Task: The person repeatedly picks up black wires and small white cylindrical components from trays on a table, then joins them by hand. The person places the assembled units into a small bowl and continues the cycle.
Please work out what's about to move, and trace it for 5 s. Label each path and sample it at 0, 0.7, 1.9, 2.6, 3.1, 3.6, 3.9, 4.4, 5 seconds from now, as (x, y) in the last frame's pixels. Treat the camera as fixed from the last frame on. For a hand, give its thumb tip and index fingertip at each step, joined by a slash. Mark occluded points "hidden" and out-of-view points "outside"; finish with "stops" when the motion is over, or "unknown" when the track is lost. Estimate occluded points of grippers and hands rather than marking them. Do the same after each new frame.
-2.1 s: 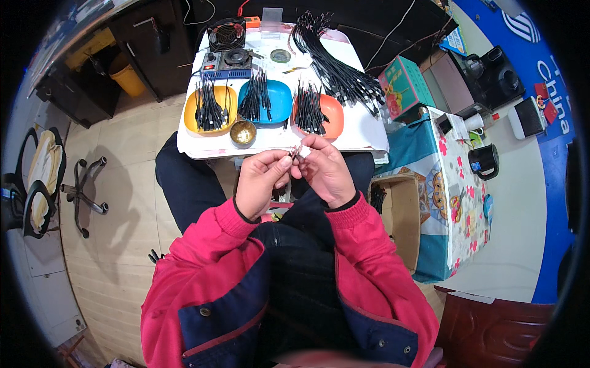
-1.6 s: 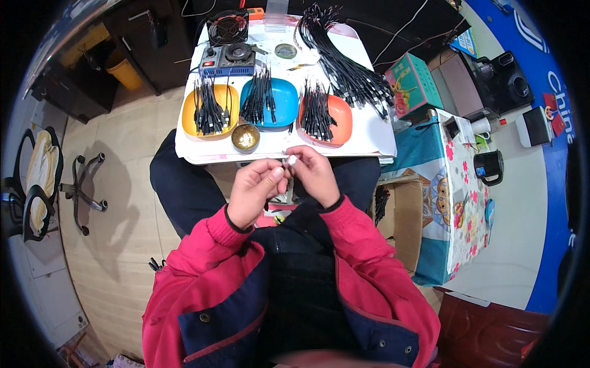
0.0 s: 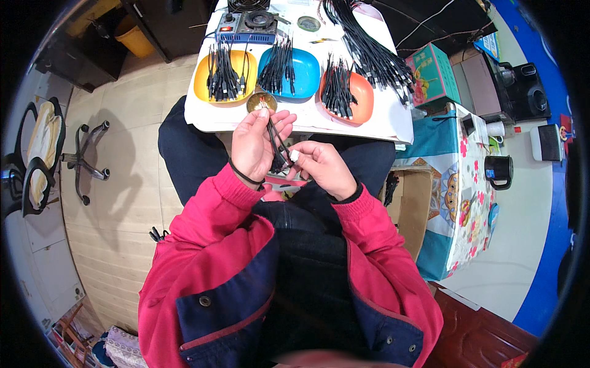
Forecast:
bundle of short black cables: (276, 143) (294, 162) (308, 98) (307, 156) (327, 161) (322, 158) (331, 165) stops
long black cable: hidden (366, 60) (301, 184) (328, 146) (333, 160) hidden hidden hidden hidden
left hand: (261, 109)/(271, 112) (301, 138)/(305, 142) (310, 59)/(318, 65) (307, 151)/(315, 151) (321, 161)/(327, 162) (321, 159)/(326, 161) (327, 166)/(330, 170) stops
right hand: (294, 154)/(285, 157) (367, 64)/(372, 65) (308, 194)/(315, 190) (342, 142)/(345, 141) (343, 168)/(344, 157) (337, 173)/(339, 164) (340, 181)/(344, 178) (339, 174)/(342, 164) (342, 171)/(342, 165)

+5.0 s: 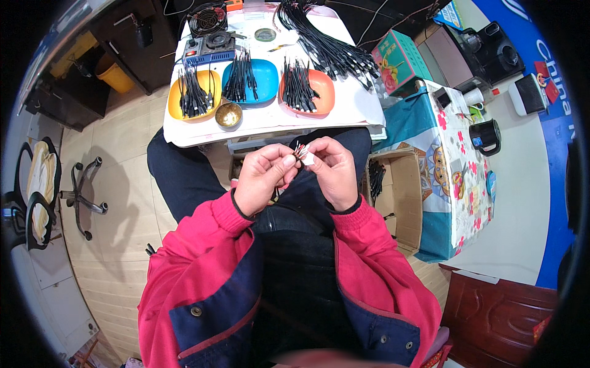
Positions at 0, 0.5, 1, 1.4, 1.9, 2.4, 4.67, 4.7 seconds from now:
bundle of short black cables: (298, 155) (301, 159) (302, 163) (301, 162) (305, 173) (306, 173) (289, 173) (289, 173)
left hand: (291, 157)/(298, 159) (297, 163)/(298, 163) (296, 165)/(302, 170) (293, 162)/(300, 172) (301, 174)/(309, 178) (299, 177)/(307, 181) (286, 177)/(293, 182) (286, 177)/(293, 182)
right hand: (306, 157)/(306, 152) (311, 160)/(317, 158) (312, 166)/(312, 159) (310, 164)/(310, 156) (316, 166)/(309, 158) (315, 165)/(303, 157) (314, 152)/(311, 159) (316, 151)/(312, 158)

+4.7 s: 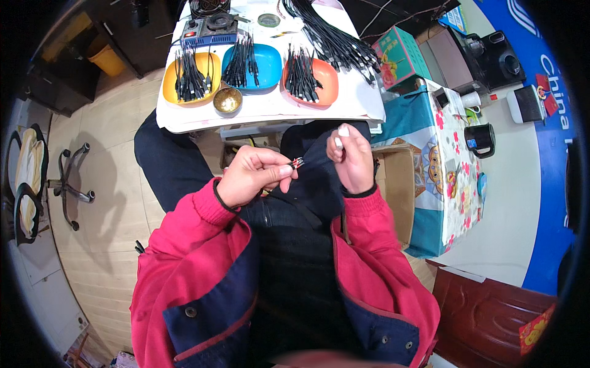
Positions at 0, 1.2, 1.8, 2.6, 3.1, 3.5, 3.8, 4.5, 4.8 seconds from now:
bundle of short black cables: (292, 165) (299, 169) (301, 176) (300, 181) (295, 176) (299, 186) stops
left hand: (289, 169)/(296, 174) (295, 173)/(300, 176) (298, 179)/(301, 181) (293, 185)/(299, 188) (290, 176)/(297, 176) (292, 185)/(300, 184) (295, 182)/(300, 176) (293, 181)/(298, 175) (290, 179)/(300, 177)
right hand: (321, 143)/(316, 150) (315, 174)/(316, 163) (314, 179)/(314, 168) (312, 184)/(308, 173) (335, 154)/(336, 145) (308, 189)/(311, 179) (310, 176)/(304, 178) (313, 179)/(307, 181) (310, 182)/(314, 175)

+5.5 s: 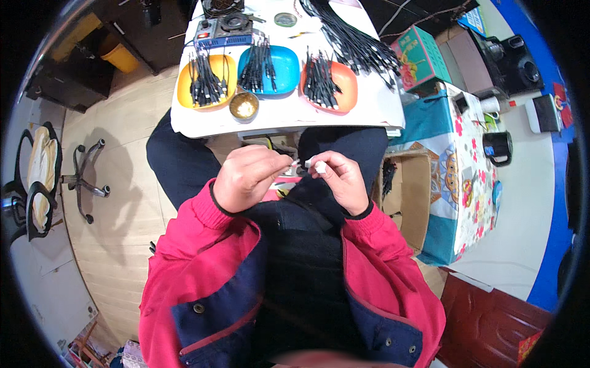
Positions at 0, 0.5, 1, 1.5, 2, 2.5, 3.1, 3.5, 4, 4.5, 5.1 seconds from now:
bundle of short black cables: (292, 165) (244, 99) (246, 104) (245, 103) (233, 104) (206, 48) (205, 49) (205, 45) (261, 106) (498, 215) (385, 179)
left hand: (280, 168)/(287, 159) (239, 114)/(240, 110) (240, 115)/(244, 109) (242, 114)/(243, 109) (233, 107)/(234, 100) (222, 27)/(222, 22) (218, 29)/(220, 24) (222, 24)/(222, 19) (265, 108)/(262, 98) (282, 126)/(286, 103) (200, 81)/(199, 80)
right hand: (316, 168)/(310, 166) (286, 165)/(283, 163) (260, 131)/(267, 106) (252, 129)/(261, 105) (250, 126)/(260, 106) (254, 127)/(261, 107) (254, 132)/(259, 110) (259, 129)/(261, 108) (263, 156)/(260, 118) (482, 216)/(474, 206) (391, 165)/(392, 167)

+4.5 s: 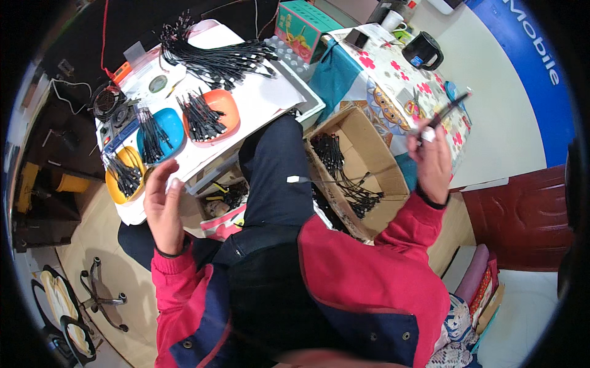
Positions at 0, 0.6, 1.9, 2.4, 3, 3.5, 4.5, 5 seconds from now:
bundle of short black cables: (441, 116) (330, 154) hidden hidden hidden hidden hidden hidden
short black cable: hidden (121, 176) (124, 179) (160, 201) (183, 191) (192, 200) (200, 182) (192, 183)
short black cable: hidden hidden (159, 144) (171, 196) hidden hidden hidden hidden
left hand: (176, 182)/(170, 163) (122, 178)/(122, 178) (123, 184)/(129, 179) (160, 197)/(158, 195) (184, 199)/(184, 190) (188, 208)/(190, 199) (199, 191)/(200, 184) (190, 182)/(194, 177)
right hand: (422, 130)/(407, 126) (327, 138)/(331, 139) (159, 139)/(162, 138) (189, 208)/(186, 204) (194, 184)/(189, 176) (194, 188)/(194, 185) (205, 169)/(194, 166) (216, 101)/(222, 100)

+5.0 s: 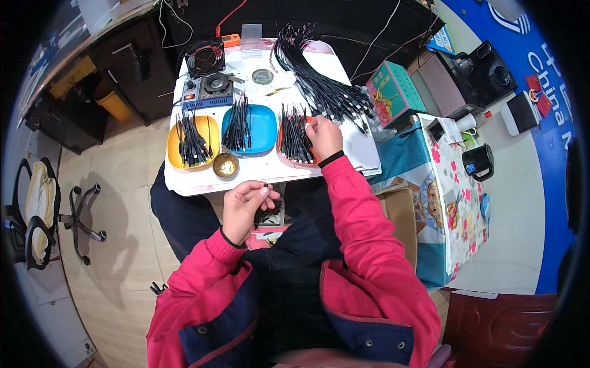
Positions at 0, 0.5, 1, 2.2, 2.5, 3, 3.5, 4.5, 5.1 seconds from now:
short black cable: (265, 191) (278, 184) (288, 194) (291, 202) (292, 206) (291, 201) (292, 201) (286, 195) (293, 207)
short black cable: (306, 129) (281, 188) hidden hidden hidden hidden hidden hidden hidden
left hand: (265, 189)/(269, 187) (274, 173)/(280, 166) (281, 198)/(285, 189) (282, 207)/(291, 198) (281, 207)/(292, 201) (282, 207)/(286, 200) (285, 210)/(283, 201) (279, 200)/(281, 190) (286, 210)/(295, 206)
right hand: (310, 127)/(314, 128) (282, 203)/(289, 199) (303, 195)/(299, 186) (302, 206)/(301, 198) (303, 204)/(301, 199) (303, 210)/(305, 201) (300, 204)/(302, 195) (297, 200)/(299, 195) (300, 201)/(297, 197)

